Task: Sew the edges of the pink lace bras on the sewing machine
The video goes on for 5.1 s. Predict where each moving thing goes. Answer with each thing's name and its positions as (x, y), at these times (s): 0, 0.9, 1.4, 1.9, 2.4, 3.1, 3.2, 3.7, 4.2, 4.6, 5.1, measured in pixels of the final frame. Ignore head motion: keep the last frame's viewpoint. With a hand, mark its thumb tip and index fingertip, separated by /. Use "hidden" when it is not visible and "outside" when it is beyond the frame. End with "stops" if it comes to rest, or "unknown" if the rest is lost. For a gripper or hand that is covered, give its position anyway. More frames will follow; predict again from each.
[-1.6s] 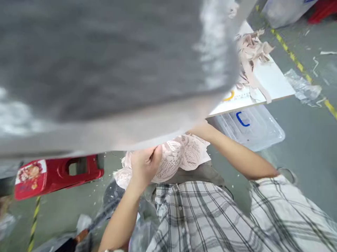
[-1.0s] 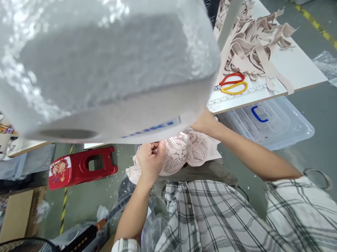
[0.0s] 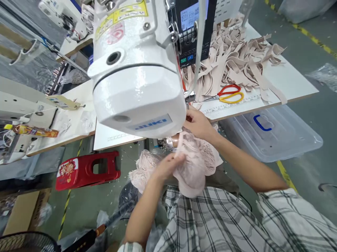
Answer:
pink lace bra: (190, 165) (188, 156) (185, 168) (187, 167) (186, 171) (188, 172) (187, 172) (188, 168) (191, 169) (191, 169) (186, 161)
left hand: (186, 155)/(189, 162) (158, 151)/(157, 147) (184, 163)/(184, 162) (178, 164)/(184, 164) (178, 169)/(182, 171) (182, 161)/(185, 161) (182, 161)/(184, 163) (180, 160)/(183, 161) (185, 162)/(186, 163) (185, 159)/(184, 163) (168, 152)/(175, 148)
right hand: (179, 120)/(181, 122) (274, 103)/(283, 112) (188, 163)/(190, 163) (190, 156)/(192, 158) (186, 176)/(187, 180) (188, 168)/(184, 170) (187, 168)/(184, 171) (190, 154)/(188, 156) (189, 161)/(191, 166) (189, 162)/(188, 164) (180, 140)/(187, 145)

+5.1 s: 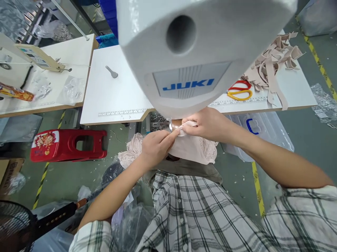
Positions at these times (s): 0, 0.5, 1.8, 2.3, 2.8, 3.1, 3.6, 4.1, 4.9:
pink lace bra: (190, 147) (186, 146) (195, 134) (192, 134) (191, 135) (189, 141) (147, 167) (170, 154) (173, 155)
left hand: (172, 135)/(179, 132) (168, 135)/(178, 129) (174, 130)/(177, 129) (170, 129)/(174, 128) (168, 130)/(174, 125) (175, 138)/(175, 141) (138, 151)/(141, 156) (166, 141)/(166, 145) (166, 145)/(164, 151)
right hand: (187, 125)/(195, 131) (187, 128)/(182, 126) (189, 116)/(190, 121) (187, 117)/(182, 119) (185, 118)/(183, 114) (192, 133)/(192, 138) (143, 163)/(145, 152) (167, 146)/(170, 144) (173, 149)/(171, 147)

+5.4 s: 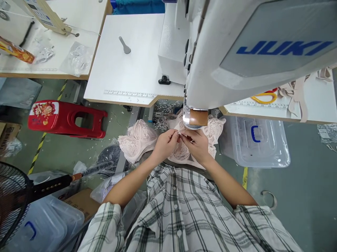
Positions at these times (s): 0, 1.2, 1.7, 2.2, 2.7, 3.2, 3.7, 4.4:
pink lace bra: (183, 148) (190, 151) (188, 151) (186, 151) (187, 149) (190, 145) (192, 151) (213, 134)
red and yellow scissors: (263, 97) (214, 157) (201, 149) (197, 148) (202, 149) (259, 91) stops
left hand: (177, 133)/(178, 141) (186, 131)/(185, 137) (182, 132)/(182, 139) (185, 131)/(183, 138) (179, 128)/(178, 134) (176, 129)/(176, 126) unknown
right hand: (182, 134)/(179, 133) (216, 164)/(214, 153) (203, 152)/(201, 145) (197, 153)/(197, 142) (204, 152)/(201, 144) (275, 91)/(275, 88) (195, 163)/(195, 149) (212, 105)/(215, 107)

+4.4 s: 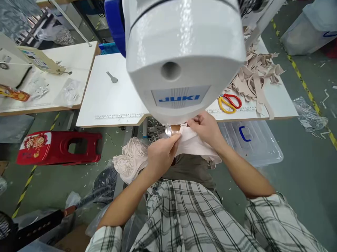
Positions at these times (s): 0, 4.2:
pink lace bra: (191, 144) (181, 177)
left hand: (177, 140)/(179, 136) (164, 177)/(162, 183)
right hand: (186, 120)/(188, 120) (211, 161)/(207, 162)

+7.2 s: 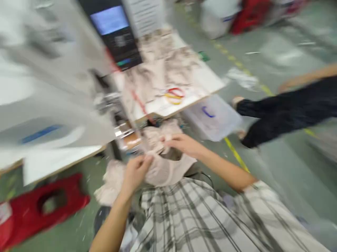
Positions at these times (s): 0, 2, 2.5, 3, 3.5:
pink lace bra: (166, 167) (124, 166) (126, 164) (129, 162) (125, 155)
left hand: (154, 158)/(145, 171) (118, 148)/(127, 144) (118, 146)/(127, 147) (118, 150)/(126, 148) (104, 155)/(113, 154)
right hand: (161, 147)/(159, 149) (108, 131)/(123, 126) unknown

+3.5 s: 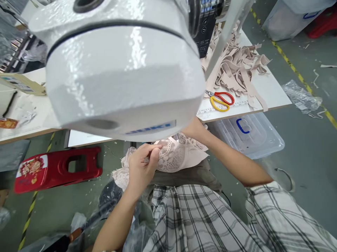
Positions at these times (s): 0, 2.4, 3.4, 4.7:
pink lace bra: (173, 155) (179, 152) (171, 152) (167, 174)
left hand: (156, 148)/(162, 149) (174, 152)/(170, 139) (154, 146)/(152, 143) (114, 149)/(113, 160)
right hand: (167, 122)/(166, 121) (171, 118)/(170, 117) (174, 143)/(181, 137) (185, 170)/(184, 172)

